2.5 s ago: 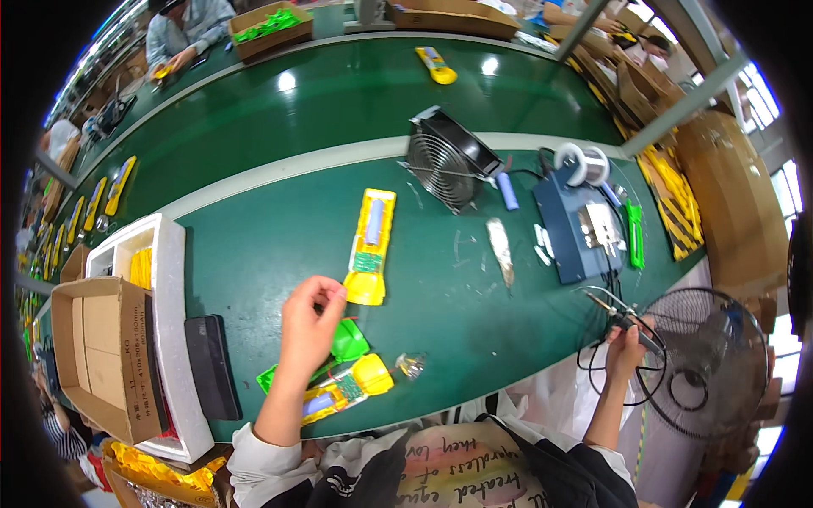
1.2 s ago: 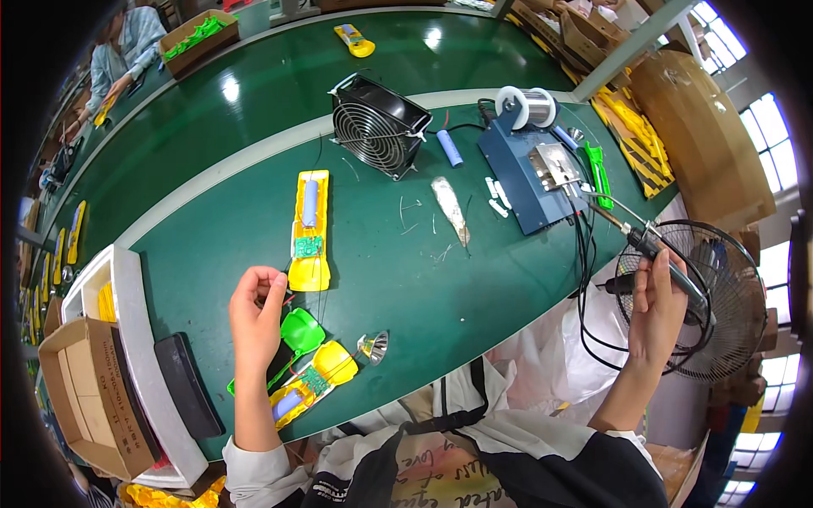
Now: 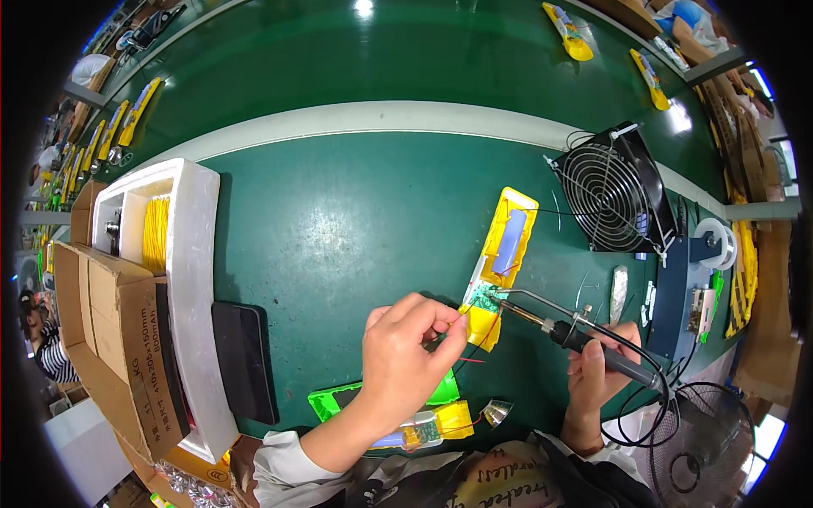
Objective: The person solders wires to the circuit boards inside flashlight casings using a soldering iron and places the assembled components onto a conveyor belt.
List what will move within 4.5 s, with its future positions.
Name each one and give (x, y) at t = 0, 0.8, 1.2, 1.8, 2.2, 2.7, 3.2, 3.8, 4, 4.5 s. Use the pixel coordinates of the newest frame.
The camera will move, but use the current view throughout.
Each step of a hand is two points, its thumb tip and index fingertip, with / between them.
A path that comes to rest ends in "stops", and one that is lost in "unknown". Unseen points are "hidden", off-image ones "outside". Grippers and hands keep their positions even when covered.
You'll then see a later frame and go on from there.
soldering iron with solder feed tube: (578, 340) (569, 344) (570, 345) (569, 346) (570, 346) (590, 348) (625, 351) (619, 347) (605, 346) (582, 334)
left hand: (455, 321)/(450, 324) (458, 324)/(450, 329) (459, 323)/(451, 328) (459, 323)/(453, 328) (459, 324)/(452, 330) (457, 321)/(450, 325) (452, 337)/(460, 328) (464, 338)/(463, 333) (461, 325)/(459, 326) (462, 323)/(458, 324)
right hand: (594, 338)/(603, 339) (582, 349)/(599, 348) (583, 351)/(598, 347) (580, 359)/(596, 352) (582, 358)/(598, 350) (609, 361)/(620, 350) (639, 351)/(643, 356) (634, 348)/(639, 350) (623, 346)/(633, 348) (599, 334)/(612, 337)

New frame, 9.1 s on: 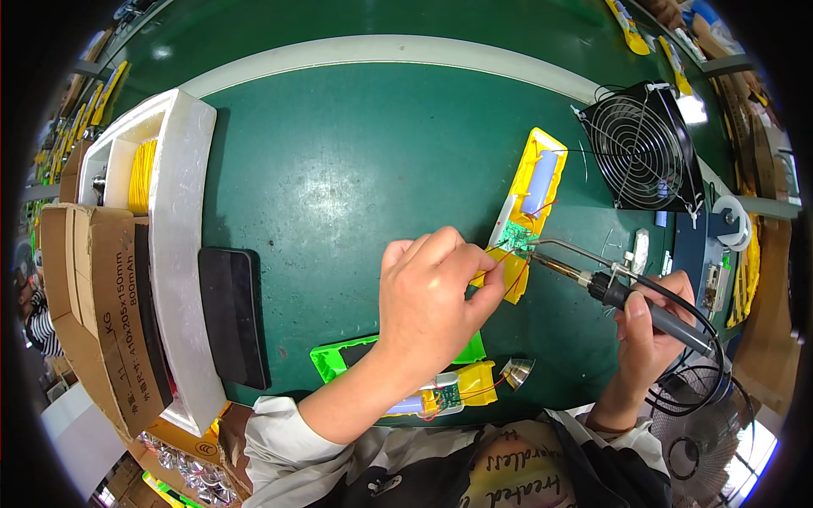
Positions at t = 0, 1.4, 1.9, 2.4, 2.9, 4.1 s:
soldering iron with solder feed tube: (614, 292) (641, 326) (633, 323) (645, 330) (643, 322) (639, 308)
yellow flashlight casing with battery and board: (526, 215) (483, 83) outside outside stops
yellow flashlight casing with battery and board: outside outside outside outside (496, 178) (496, 195)
silver reflector cup with wires: hidden (449, 226) outside outside stops
left hand: (484, 270)/(479, 274) (441, 135)/(412, 102) outside outside (476, 246)/(452, 229) (167, 447)/(163, 449)
right hand: (629, 296)/(647, 299) (650, 324)/(655, 330) (637, 319)/(640, 326) (654, 329)/(648, 334) (647, 318)/(644, 323) (642, 305)/(636, 307)

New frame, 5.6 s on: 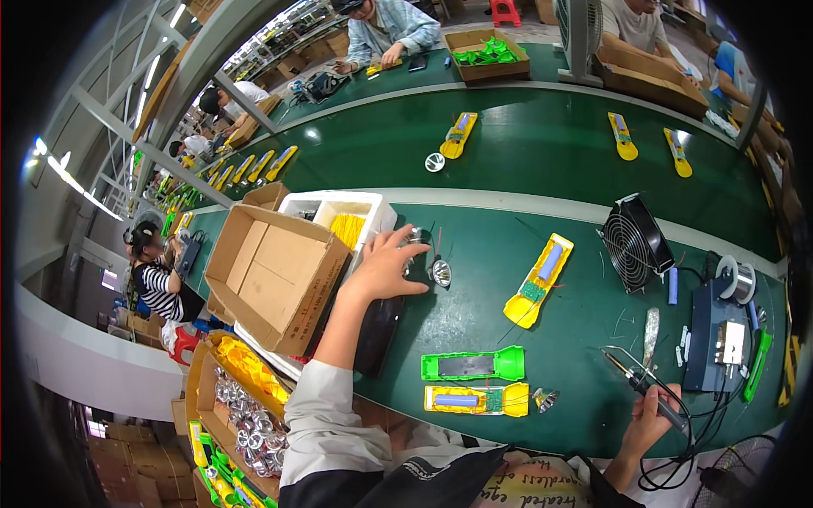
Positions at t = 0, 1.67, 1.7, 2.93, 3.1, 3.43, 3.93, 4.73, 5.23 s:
soldering iron with solder feed tube: (644, 386) (638, 359) (638, 359) (585, 337) stops
bunch of silver reflector cups: (419, 254) (402, 256) stops
left hand: (423, 282)/(424, 248) (493, 297)/(488, 292) (492, 296)/(488, 291) (516, 309)/(515, 306) stops
right hand: (653, 386)/(655, 389) (646, 356)/(653, 363) (647, 355)/(655, 362) (587, 339)/(607, 345) (587, 339)/(607, 347) (585, 339)/(605, 347) (587, 339)/(607, 347) (585, 341)/(606, 345) (590, 336)/(608, 345)

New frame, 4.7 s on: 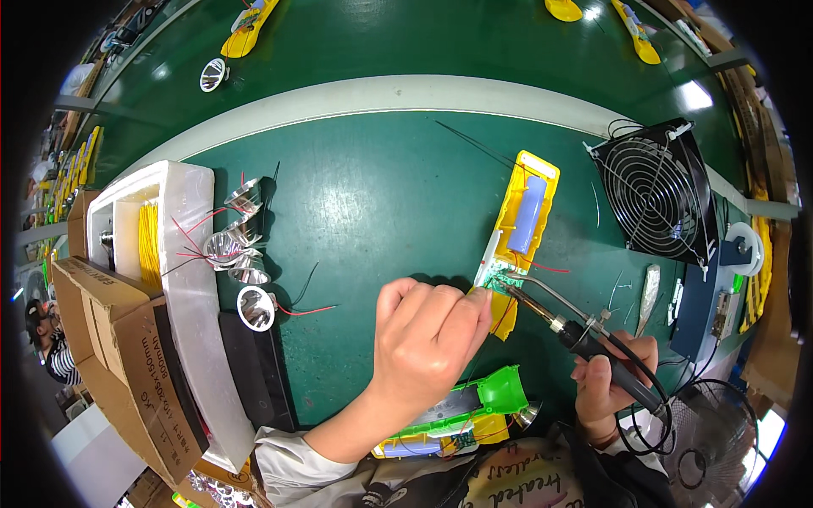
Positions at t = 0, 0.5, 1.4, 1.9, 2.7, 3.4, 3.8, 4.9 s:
soldering iron with solder feed tube: (582, 342) (590, 342) (628, 388) (618, 390) (563, 374) stops
yellow flashlight casing with battery and board: (517, 243) (517, 243) (517, 243) (484, 285) (491, 282) stops
right hand: (592, 358)/(614, 348) (606, 362)/(619, 351) (638, 402)/(646, 398) (628, 397)/(635, 398) (570, 385)/(594, 378) (575, 380)/(596, 374) stops

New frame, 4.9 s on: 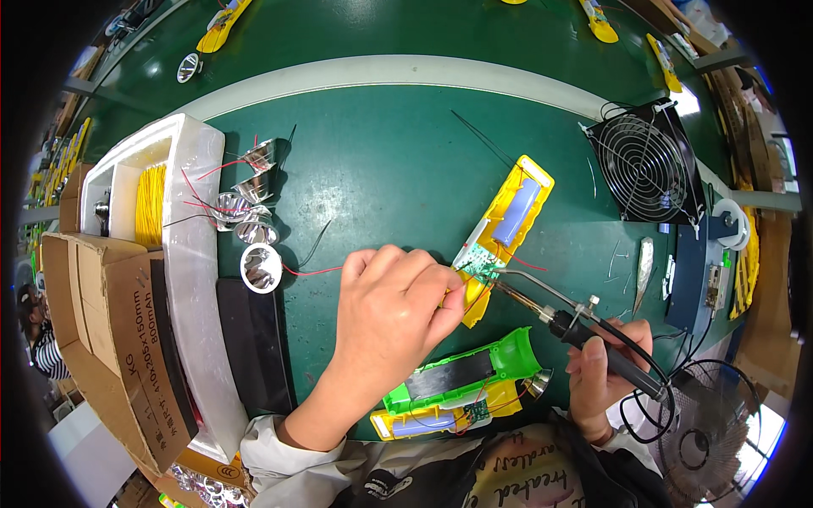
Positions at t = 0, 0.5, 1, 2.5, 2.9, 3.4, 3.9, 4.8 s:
soldering iron with solder feed tube: (577, 331) (604, 345) (633, 361) (652, 334) (641, 345) (632, 333) (635, 319) (569, 300)
yellow flashlight casing with battery and board: (502, 239) (502, 239) (489, 234) outside stops
yellow flashlight casing with battery and board: outside outside outside (520, 83) (489, 219) stops
left hand: (446, 288)/(444, 291) (449, 291)/(453, 281) (440, 282)/(436, 270) (488, 150)/(475, 131) (304, 198)/(279, 181) (307, 202)/(300, 183) (421, 261)/(415, 254) (446, 274)/(439, 279)
right hand: (591, 338)/(608, 333) (621, 355)/(633, 345) (641, 370)/(648, 374) (661, 337)/(657, 341) (652, 344)/(646, 349) (641, 334)/(642, 340) (646, 321)/(649, 327) (582, 306)/(600, 307)

